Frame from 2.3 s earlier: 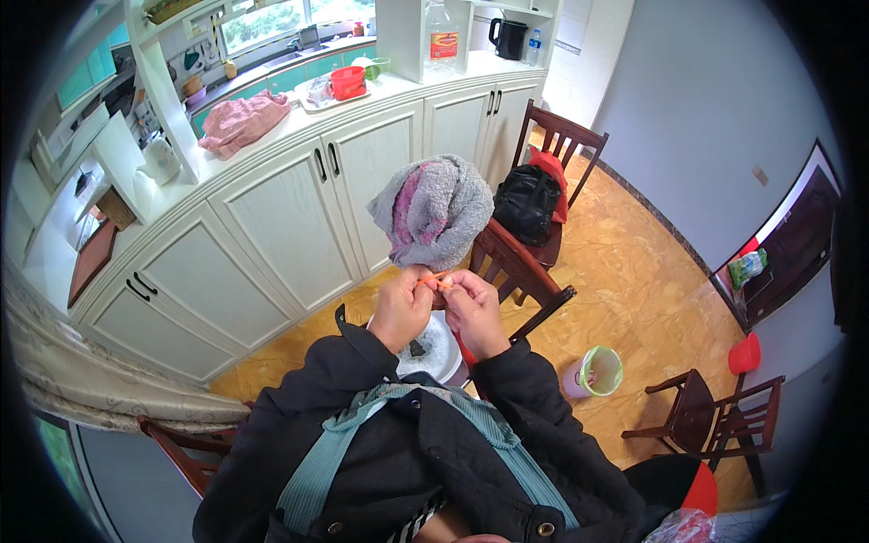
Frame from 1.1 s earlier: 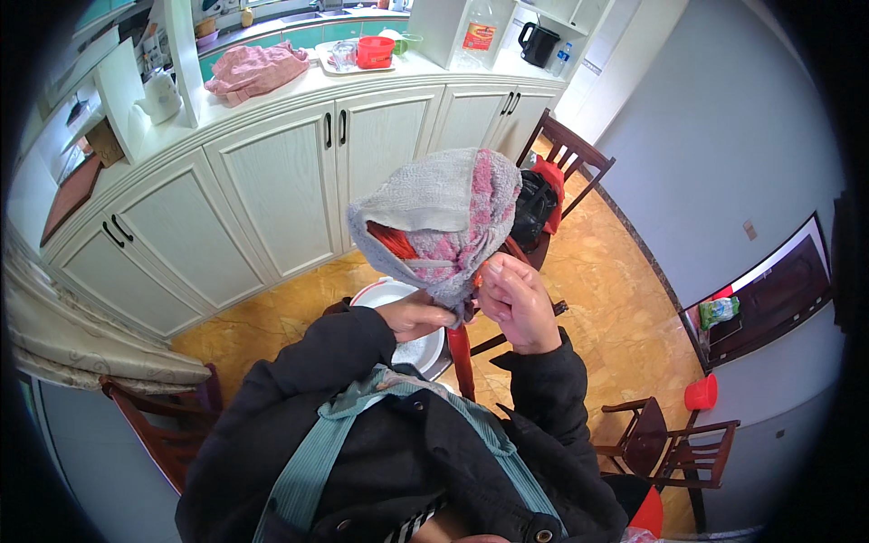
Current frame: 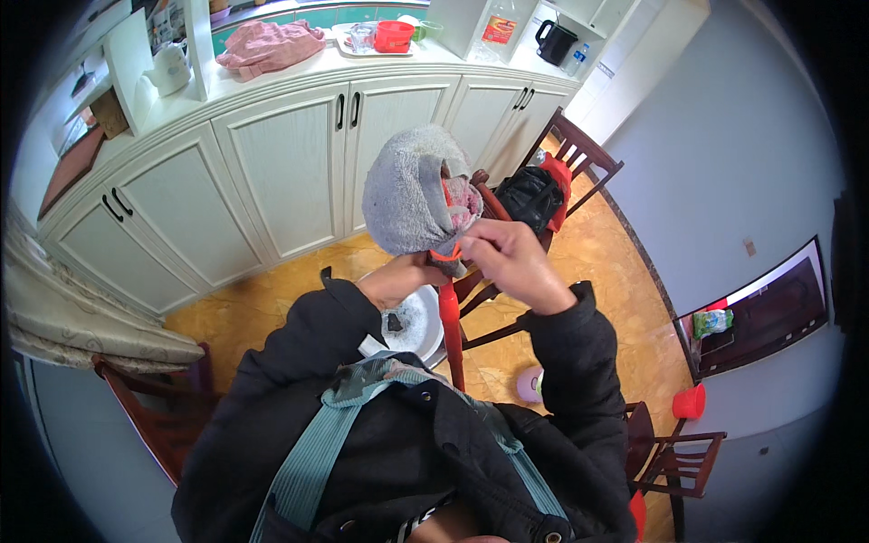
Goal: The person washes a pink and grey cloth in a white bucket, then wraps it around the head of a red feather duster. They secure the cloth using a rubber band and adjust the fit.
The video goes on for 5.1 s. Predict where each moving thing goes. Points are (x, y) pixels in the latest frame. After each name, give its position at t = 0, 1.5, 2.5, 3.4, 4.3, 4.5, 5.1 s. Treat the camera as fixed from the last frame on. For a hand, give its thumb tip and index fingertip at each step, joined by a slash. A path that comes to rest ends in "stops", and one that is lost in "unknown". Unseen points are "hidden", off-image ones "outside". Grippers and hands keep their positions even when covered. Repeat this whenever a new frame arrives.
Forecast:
red duster wrapped in grey and pink cloth: (421, 200) (420, 222) (399, 236) (401, 254) (412, 254) (405, 255) (403, 258)
orange rubber band: (447, 254) (455, 266) (439, 279) (432, 303) (445, 312) (439, 311) (433, 319)
left hand: (453, 275)/(464, 253) (442, 293)/(452, 279) (414, 288)/(418, 286) (413, 303)/(423, 314) (418, 305)/(431, 313) (417, 302)/(426, 306) (421, 309)/(431, 308)
right hand: (464, 244)/(466, 254) (472, 257)/(468, 267) (446, 282)/(449, 288) (421, 309)/(428, 311) (444, 328)/(453, 323) (441, 334)/(449, 328) (432, 333)/(435, 328)

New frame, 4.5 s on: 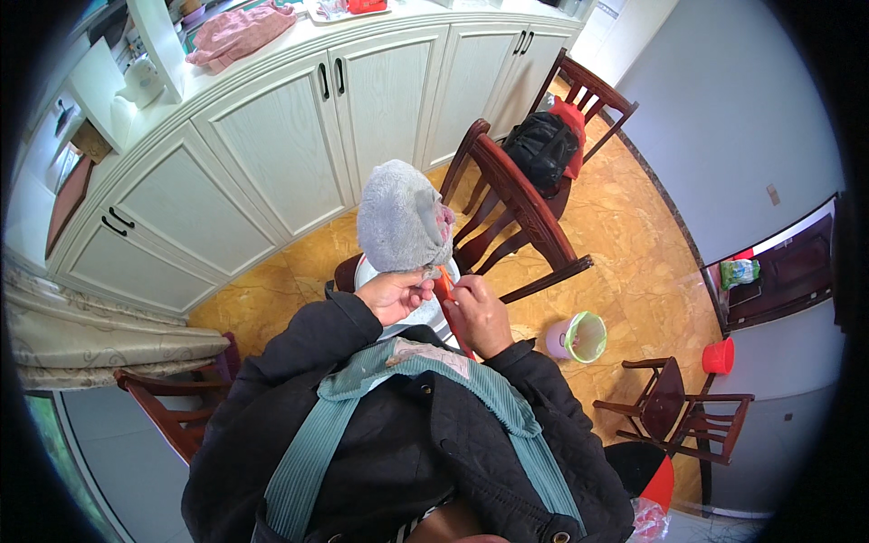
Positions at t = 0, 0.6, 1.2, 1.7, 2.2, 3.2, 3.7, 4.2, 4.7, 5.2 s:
red duster wrapped in grey and pink cloth: (403, 221) (401, 224) (394, 227) (387, 228) (364, 235) (338, 248) (342, 249) (331, 246) (327, 256) (325, 254)
orange rubber band: (445, 278) (439, 287) hidden hidden hidden (372, 288) (378, 291) hidden hidden hidden
left hand: (422, 269)/(433, 273) (427, 278)/(439, 274) (428, 282)/(431, 286) (419, 282)/(427, 280) (397, 281)/(403, 283) (365, 287)/(376, 292) (372, 306)/(371, 301) (358, 294)/(358, 292) stops
right hand: (449, 303)/(457, 297) (440, 303)/(442, 298) (436, 304)/(436, 298) (423, 278)/(425, 273) (397, 270)/(399, 267) (382, 286)/(383, 286) (387, 271)/(387, 273) (363, 277)/(367, 279) (362, 278)/(364, 277) (363, 291)/(356, 285)

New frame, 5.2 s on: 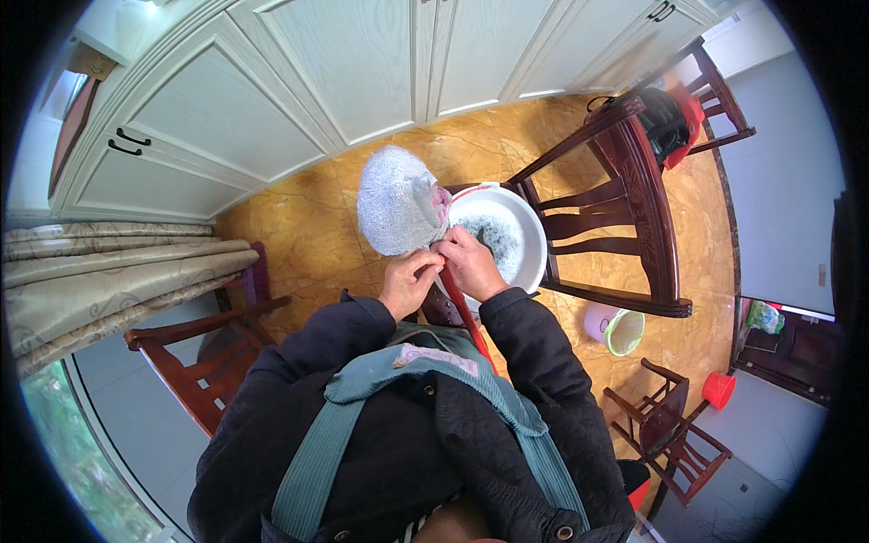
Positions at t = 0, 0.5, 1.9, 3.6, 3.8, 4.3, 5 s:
left hand: (436, 266)/(437, 263) (429, 255)/(428, 246) (435, 245)/(429, 245) (433, 254)/(437, 253) (433, 258)/(437, 257) (437, 247)/(432, 244) (432, 253)/(426, 248)

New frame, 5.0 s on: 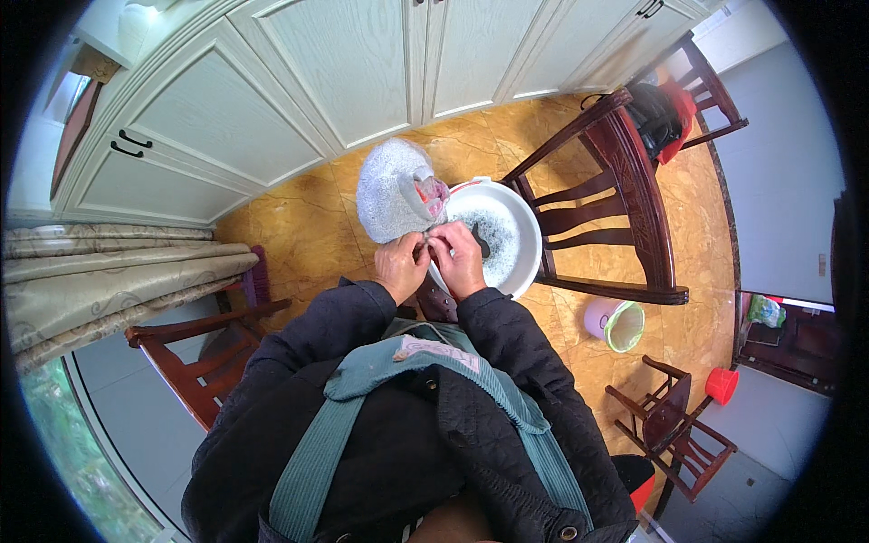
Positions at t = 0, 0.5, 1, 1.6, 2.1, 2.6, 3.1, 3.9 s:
red duster wrapped in grey and pink cloth: (401, 193) (399, 192) (400, 191) (402, 191) (404, 193) (404, 192) (406, 193) (432, 152)
left hand: (427, 247)/(421, 242) (423, 250)/(415, 246) (417, 245)/(418, 236) (423, 244)/(425, 238) (424, 246)/(425, 243) (425, 246)/(432, 244) (432, 239)/(430, 244) (460, 315)/(464, 295)
right hand: (433, 242)/(434, 231) (431, 250)/(428, 241) (429, 245)/(432, 240) (437, 244)/(439, 238) (438, 245)/(443, 241) (435, 255)/(439, 249) (443, 246)/(445, 244) (464, 262)/(466, 244)

